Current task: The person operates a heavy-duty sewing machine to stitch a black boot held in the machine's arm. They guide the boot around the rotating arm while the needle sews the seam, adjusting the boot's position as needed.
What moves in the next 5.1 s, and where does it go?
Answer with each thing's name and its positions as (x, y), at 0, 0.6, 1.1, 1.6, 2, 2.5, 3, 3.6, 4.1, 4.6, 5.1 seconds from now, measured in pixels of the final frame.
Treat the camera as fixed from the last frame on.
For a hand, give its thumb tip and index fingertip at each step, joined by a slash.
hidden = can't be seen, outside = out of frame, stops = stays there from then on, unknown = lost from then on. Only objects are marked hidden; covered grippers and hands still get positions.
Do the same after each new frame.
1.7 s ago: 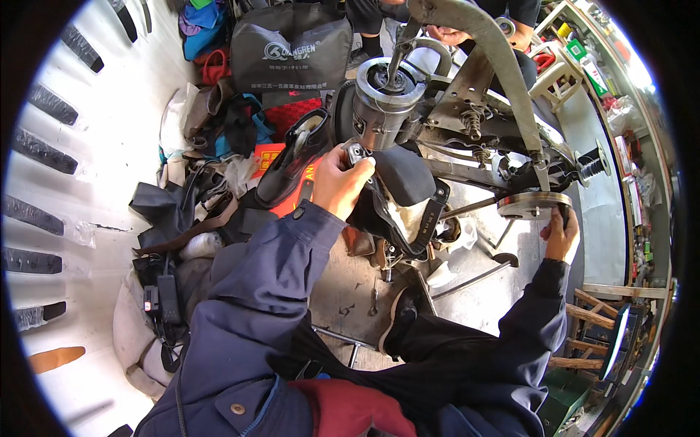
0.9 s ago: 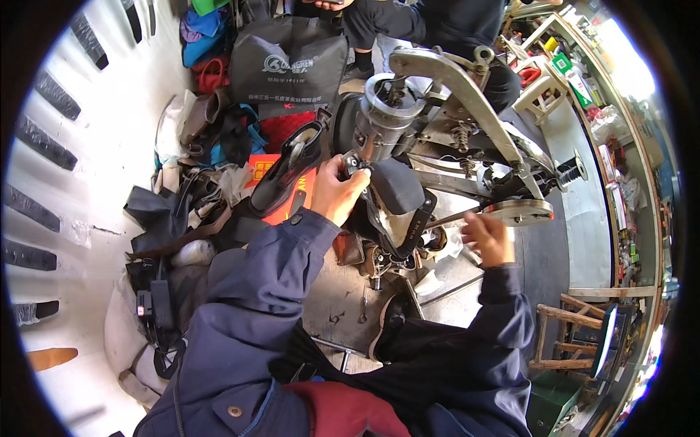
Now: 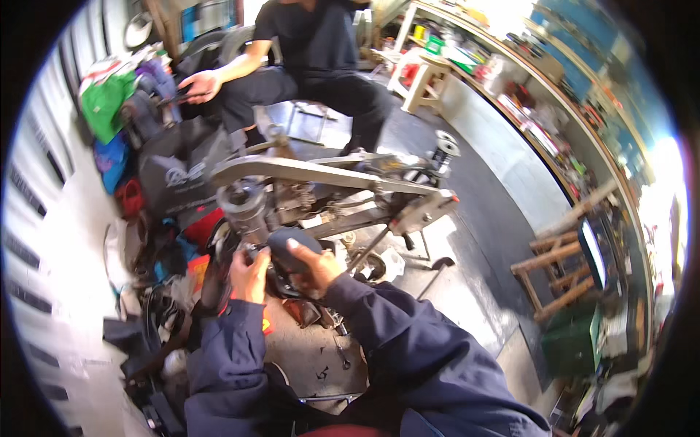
black leather boot: (279, 253) (285, 250) (287, 247) (285, 243) (288, 244) (291, 242) (284, 246) (285, 249) (277, 250) (279, 247) (282, 248)
left hand: (267, 248)/(260, 244) (269, 256)/(263, 247) (269, 265)/(260, 260) (281, 259)/(292, 266) (282, 251)/(292, 267) (292, 251)/(295, 261) (293, 255)/(295, 261) (288, 257)/(290, 264) (280, 259)/(284, 270) (279, 257)/(283, 267) (281, 254)/(281, 274)
right hand: (297, 241)/(293, 257) (291, 254)/(294, 258) (294, 254)/(295, 256) (293, 253)/(296, 254) (296, 256)/(297, 257) (317, 253)/(321, 258) (293, 230)/(299, 214) (291, 222)/(290, 219) (287, 227)/(287, 226) (291, 226)/(291, 219) (370, 243)/(370, 234)

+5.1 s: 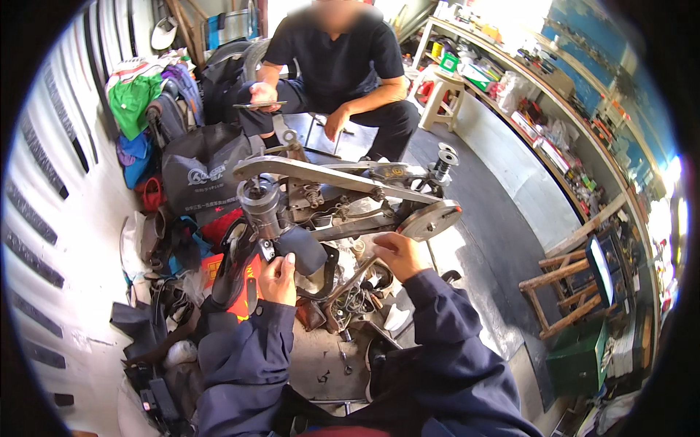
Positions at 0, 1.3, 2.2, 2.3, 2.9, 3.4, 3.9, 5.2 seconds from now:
left hand: (291, 253)/(290, 272) (299, 254)/(304, 267) (299, 256)/(303, 268) (298, 256)/(302, 269) (297, 254)/(301, 267) (296, 251)/(301, 266) (297, 250)/(302, 264) (297, 250)/(299, 261)
right hand: (376, 249)/(377, 241) (414, 250)/(419, 250) (407, 248)/(410, 253) (408, 244)/(411, 250) (425, 247)/(429, 250) (459, 221)/(460, 226) (457, 212)/(459, 220) (462, 216)/(463, 224)

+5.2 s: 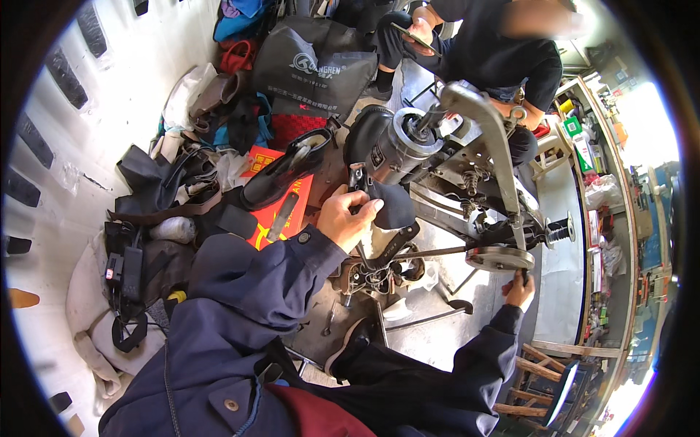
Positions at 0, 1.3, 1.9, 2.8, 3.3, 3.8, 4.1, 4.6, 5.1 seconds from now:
left hand: (379, 203)/(372, 215) (376, 201)/(367, 211) (372, 198)/(364, 210) (371, 198)/(363, 207) (372, 203)/(363, 207) (372, 202)/(363, 204) (372, 205)/(362, 204) (368, 202)/(361, 203) (352, 220)/(357, 205)
right hand: (518, 268)/(513, 275) (482, 270)/(480, 277) (499, 271)/(497, 275) (479, 263)/(474, 268) (464, 271)/(464, 276) (414, 234)/(400, 244) (399, 224)/(402, 252) (390, 200)/(372, 218) (378, 202)/(370, 214)

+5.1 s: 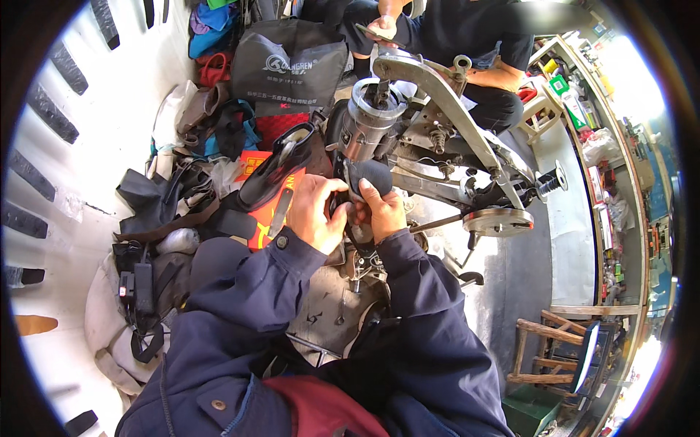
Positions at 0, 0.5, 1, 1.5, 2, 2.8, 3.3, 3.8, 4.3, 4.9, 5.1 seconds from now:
left hand: (340, 203)/(342, 187) (347, 202)/(357, 207) (354, 172)/(352, 190) (361, 177)/(366, 187) (365, 179)/(373, 192) (367, 183)/(362, 200) (363, 185)/(358, 197) (360, 184)/(355, 196) (361, 180)/(354, 193) stops
right hand: (364, 182)/(359, 195) (359, 177)/(357, 195) (364, 183)/(358, 195) (392, 177)/(373, 196) (377, 185)/(373, 197) (428, 216)/(424, 228) (463, 238)/(465, 245) (520, 233)/(517, 240) (524, 231)/(521, 236) (518, 235)/(516, 240) (466, 239)/(465, 243)

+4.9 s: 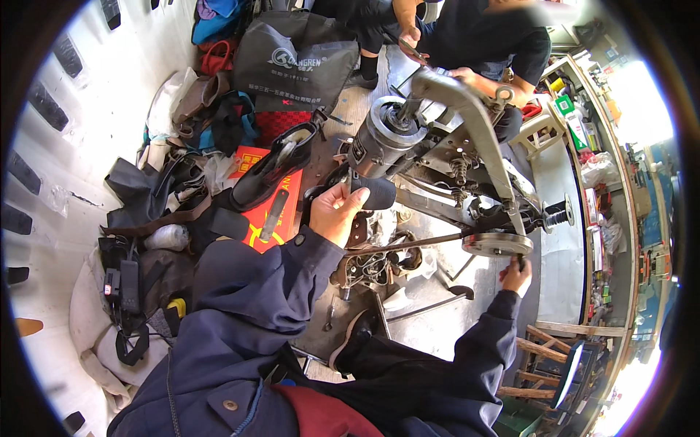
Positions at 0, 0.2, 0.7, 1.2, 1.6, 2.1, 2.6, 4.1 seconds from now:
right hand: (514, 255)/(511, 260) (462, 255)/(460, 258) (481, 259)/(481, 261) (509, 254)/(506, 263) (511, 248)/(507, 253) (474, 250)/(472, 255) (458, 254)/(457, 258) (519, 250)/(514, 256)

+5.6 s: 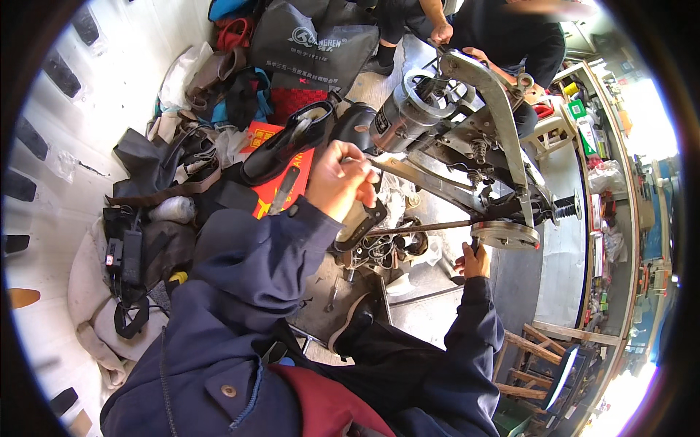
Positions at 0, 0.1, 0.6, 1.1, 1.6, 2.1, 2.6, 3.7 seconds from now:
black leather boot: (355, 164) (356, 173) (358, 178) (338, 179) (349, 183) (350, 191) (352, 190) (344, 192)
left hand: (369, 163)/(360, 157) (342, 143)/(340, 139) (363, 136)/(392, 130) (349, 164)/(364, 151) (359, 159)/(359, 149) (368, 155)/(369, 151) (369, 152)/(369, 150) (365, 146)/(367, 148)
right hand: (465, 243)/(466, 248) (465, 243)/(466, 249) (465, 243)/(468, 251) (465, 257)/(469, 275) (420, 224)/(423, 212) (398, 172)/(418, 156) (404, 166)/(412, 162) (464, 242)/(464, 249)

